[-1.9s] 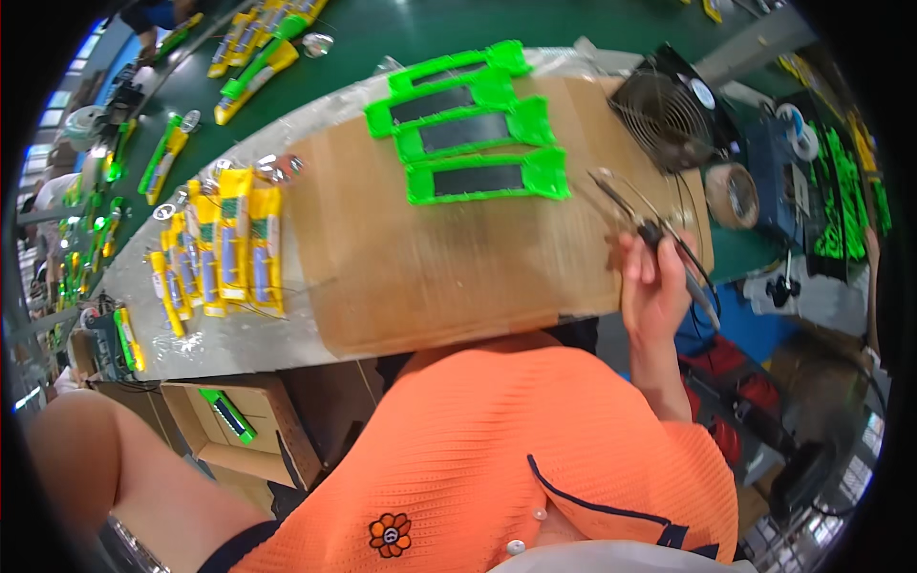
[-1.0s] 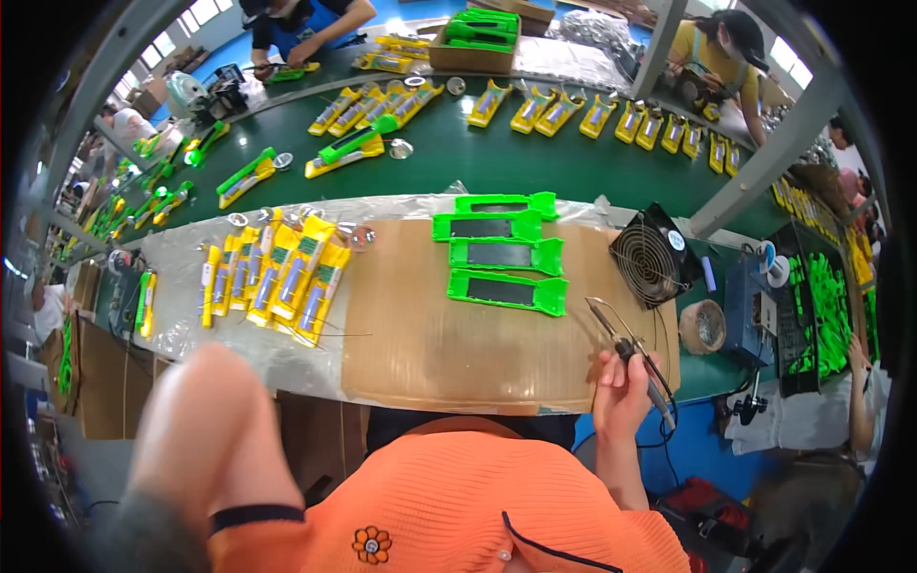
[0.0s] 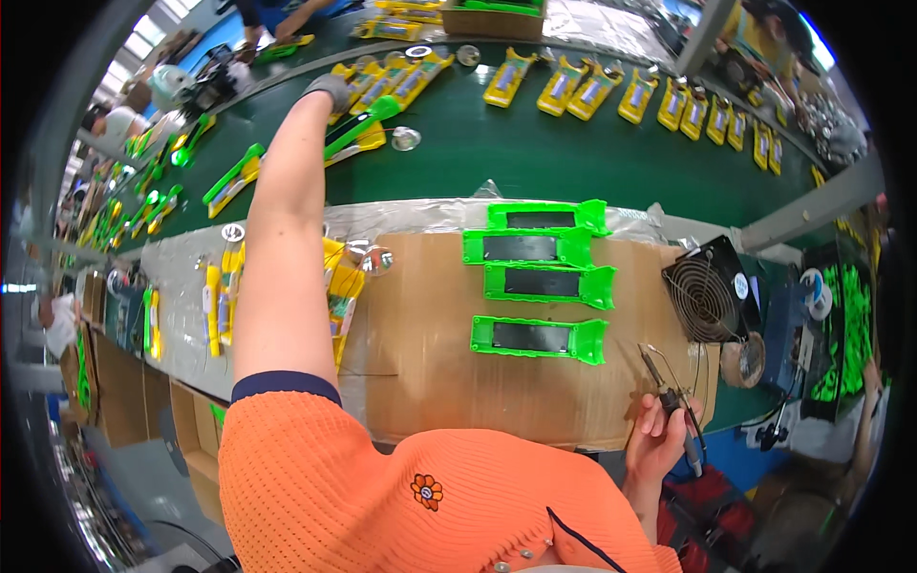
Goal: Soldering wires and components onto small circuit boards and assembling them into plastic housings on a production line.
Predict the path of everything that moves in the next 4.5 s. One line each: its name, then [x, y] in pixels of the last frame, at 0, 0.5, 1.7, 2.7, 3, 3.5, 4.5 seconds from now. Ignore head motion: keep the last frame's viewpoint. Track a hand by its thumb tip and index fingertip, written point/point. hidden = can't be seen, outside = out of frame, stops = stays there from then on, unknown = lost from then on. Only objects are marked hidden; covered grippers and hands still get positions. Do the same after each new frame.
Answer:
soldering iron: [672, 403] [670, 391] [581, 419] [567, 410] [616, 412] [655, 393] [613, 389]
green housing with solar panel: [536, 340] [536, 340] [536, 340] [536, 340] [536, 340] [536, 340] [564, 374]
yellow housing with circuit board: [341, 76] [309, 63] [499, 387] [503, 393] [503, 393] [501, 403] [501, 403]
left hand: [344, 100]/[340, 89] [296, 94]/[298, 67] [478, 396]/[483, 386] [486, 392]/[487, 379] [486, 392]/[486, 380] [515, 396]/[529, 376] [512, 360]/[521, 353]
right hand: [684, 409]/[680, 409] [680, 399]/[681, 394] [594, 427]/[607, 416] [578, 414]/[593, 407] [629, 420]/[637, 407] [673, 400]/[672, 392] [627, 390]/[635, 382]

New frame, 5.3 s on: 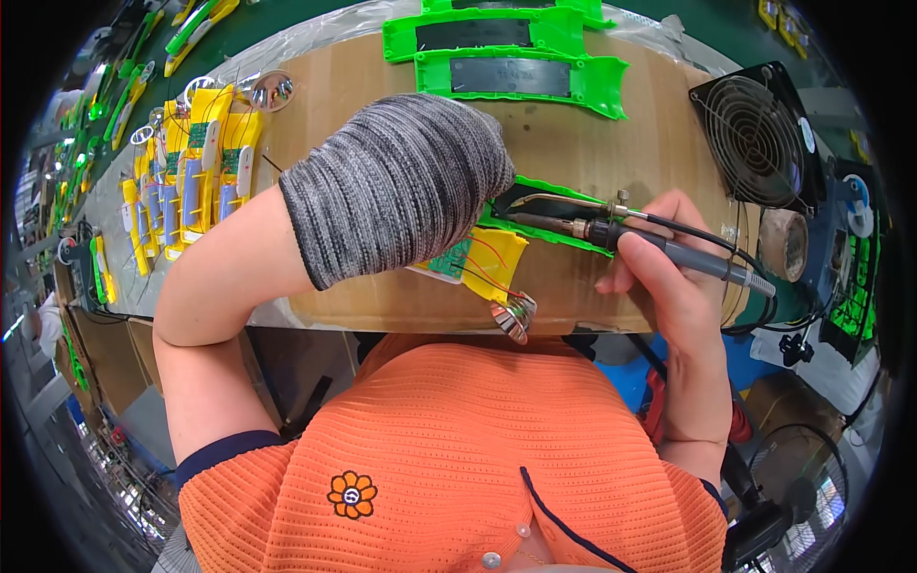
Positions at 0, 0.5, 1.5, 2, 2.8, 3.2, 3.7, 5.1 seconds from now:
soldering iron: [608, 235] [634, 236] [693, 266] [665, 272] [658, 263] [680, 268] [675, 225] [591, 304]
green housing with solar panel: [547, 213] [547, 213] [563, 226] [580, 240] [580, 240] [580, 240] [562, 190] [502, 174]
yellow housing with circuit board: [458, 258] [458, 258] [458, 258] [458, 258] [458, 258] [458, 258] [458, 258] [487, 236]
left hand: [465, 202]/[470, 187] [466, 200]/[466, 188] [532, 237]/[539, 217] [533, 229]/[527, 217] [544, 231]/[542, 217] [542, 231]/[536, 220] [522, 192]/[512, 176] [441, 251]/[457, 233]
right hand: [628, 241]/[640, 233] [658, 240]/[667, 232] [717, 283]/[707, 274] [682, 284]/[698, 273] [678, 274]/[693, 266] [702, 278]/[697, 273] [705, 238]/[699, 242] [611, 314]/[629, 303]

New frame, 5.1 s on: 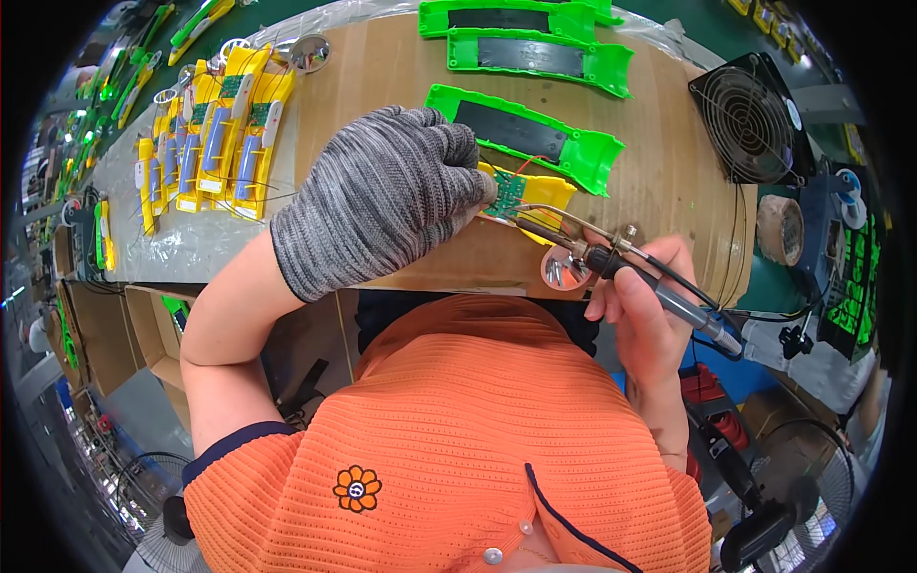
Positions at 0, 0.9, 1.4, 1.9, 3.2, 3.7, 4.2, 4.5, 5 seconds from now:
soldering iron: [603, 262] [674, 235] [702, 230] [705, 238] [713, 250] [720, 236] [678, 150] [716, 224] [610, 256]
green housing with solar panel: [521, 135] [521, 135] [534, 158] outside outside stops
yellow housing with circuit board: [504, 193] [506, 197] [482, 195] [451, 1] outside stops
yellow housing with circuit board: hidden hidden hidden hidden outside outside [439, 220] [452, 216] [461, 212]
left hand: [461, 203]/[477, 186] [467, 203]/[476, 187] [469, 149]/[509, 114] [378, 27]/outside outside unknown
right hand: [623, 270]/[639, 263] [686, 251]/[694, 247] [717, 244]/[715, 242] [721, 247]/[716, 249] [729, 261]/[724, 265] [738, 248]/[732, 249] [699, 171]/[695, 167] [732, 251]/[732, 236] [634, 265]/[643, 252]

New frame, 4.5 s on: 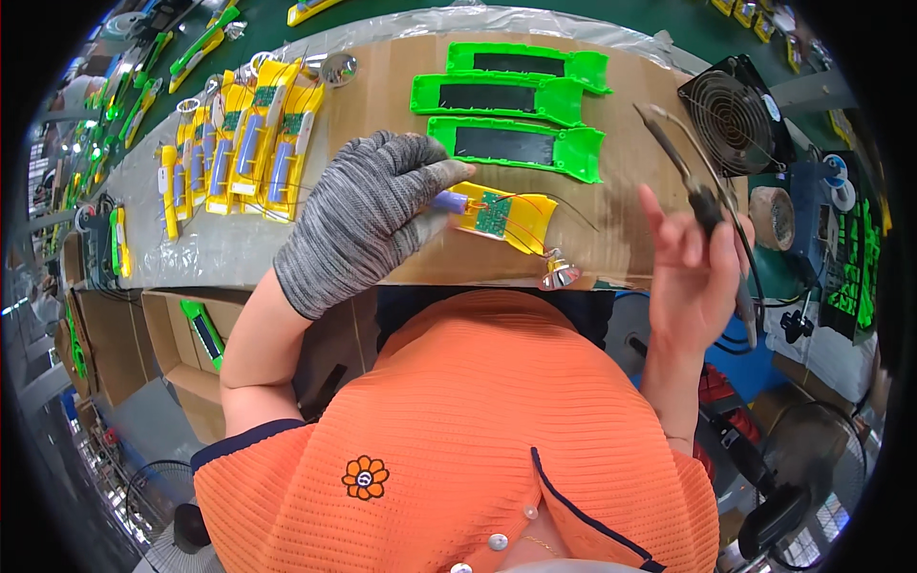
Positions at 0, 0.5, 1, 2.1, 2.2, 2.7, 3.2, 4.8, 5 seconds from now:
soldering iron: [705, 209] [615, 245] [594, 238] [663, 216] [665, 217] [670, 218] [634, 171] [618, 218] [615, 217]
yellow housing with circuit board: [480, 211] [489, 207] [490, 210] [493, 214] [493, 214] [475, 233] stops
left hand: [441, 212]/[463, 174] [474, 209]/[480, 190] [472, 216]/[476, 200] [465, 215]/[472, 201] [470, 220]/[479, 202] [542, 226]/[569, 212] [431, 155]/[436, 140] [507, 182]/[517, 173] [507, 181]/[517, 173]
right hand: [721, 232]/[719, 219] [636, 250]/[643, 240] [612, 242]/[624, 232] [686, 220]/[684, 220] [686, 222]/[684, 223] [689, 229]/[686, 227] [648, 191]/[659, 181] [636, 219]/[647, 214] [636, 219]/[646, 214]

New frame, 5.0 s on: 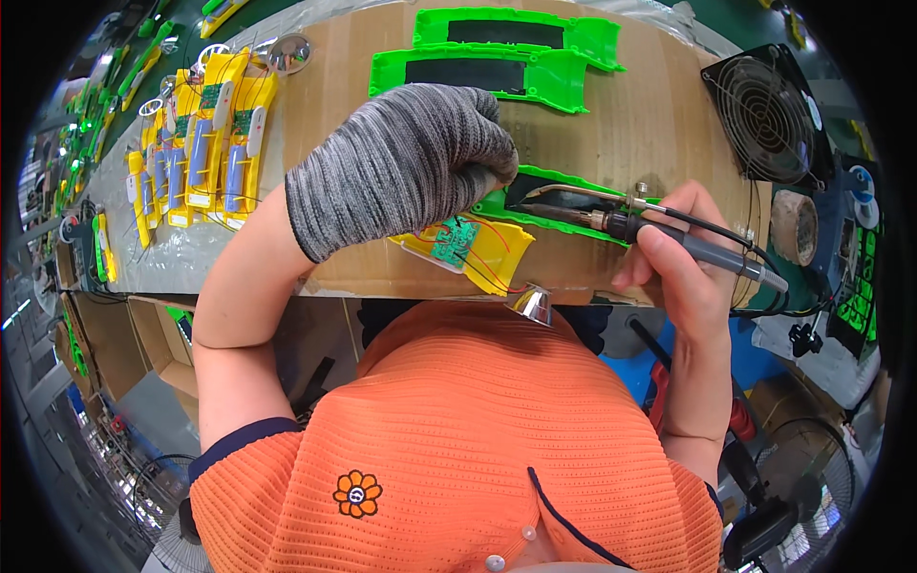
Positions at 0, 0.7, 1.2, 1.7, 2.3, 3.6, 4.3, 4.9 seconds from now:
soldering iron: [622, 226] [643, 229] [684, 245] [685, 242] [719, 259] [673, 250] [682, 250] [687, 205]
green housing with solar panel: [553, 203] [553, 203] [553, 203] [553, 203] [591, 205] [584, 206] [584, 206] [575, 176]
left hand: [490, 178]/[503, 168] [490, 178]/[503, 168] [485, 185]/[498, 173] [473, 234]/[500, 218] [567, 208]/[552, 189] [550, 205]/[536, 193] [552, 206]/[538, 194] [550, 178]/[530, 168]
right hand: [647, 231]/[660, 225] [663, 234]/[672, 226] [703, 253]/[707, 242] [705, 253]/[700, 247] [741, 272]/[737, 263] [692, 262]/[702, 253] [697, 258]/[706, 251] [715, 220]/[708, 227]

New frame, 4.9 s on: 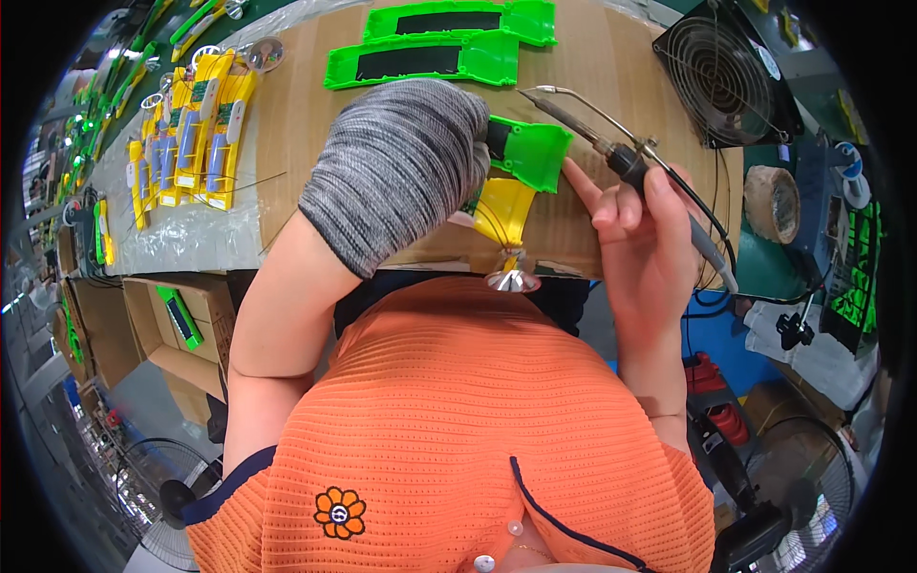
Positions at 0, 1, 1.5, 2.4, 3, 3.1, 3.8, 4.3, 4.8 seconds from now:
soldering iron: [628, 165] [630, 212] [602, 268] [568, 276] [559, 280] [558, 283] [659, 230] [673, 206] [675, 206]
green housing with solar panel: [507, 145] [460, 128] [460, 128] [460, 128] [460, 128] [460, 128] [460, 128] [476, 137] [451, 180]
yellow housing with circuit board: [484, 208] [484, 208] [482, 202] [484, 205] [483, 206] [482, 206] [475, 209] [445, 204] [460, 221]
left hand: [484, 148]/[467, 142] [326, 215]/[314, 188] [417, 219]/[433, 203] [421, 220]/[435, 200] [421, 221]/[435, 201] [420, 221]/[435, 199] [420, 220]/[433, 199] [427, 125]/[457, 88] [388, 221]/[414, 175]
right hand: [660, 178]/[653, 187] [661, 223]/[656, 212] [629, 276]/[633, 263] [584, 292]/[611, 280] [573, 295]/[604, 286] [569, 299]/[602, 287] [671, 244]/[683, 241] [690, 221]/[689, 226] [692, 223]/[690, 225]

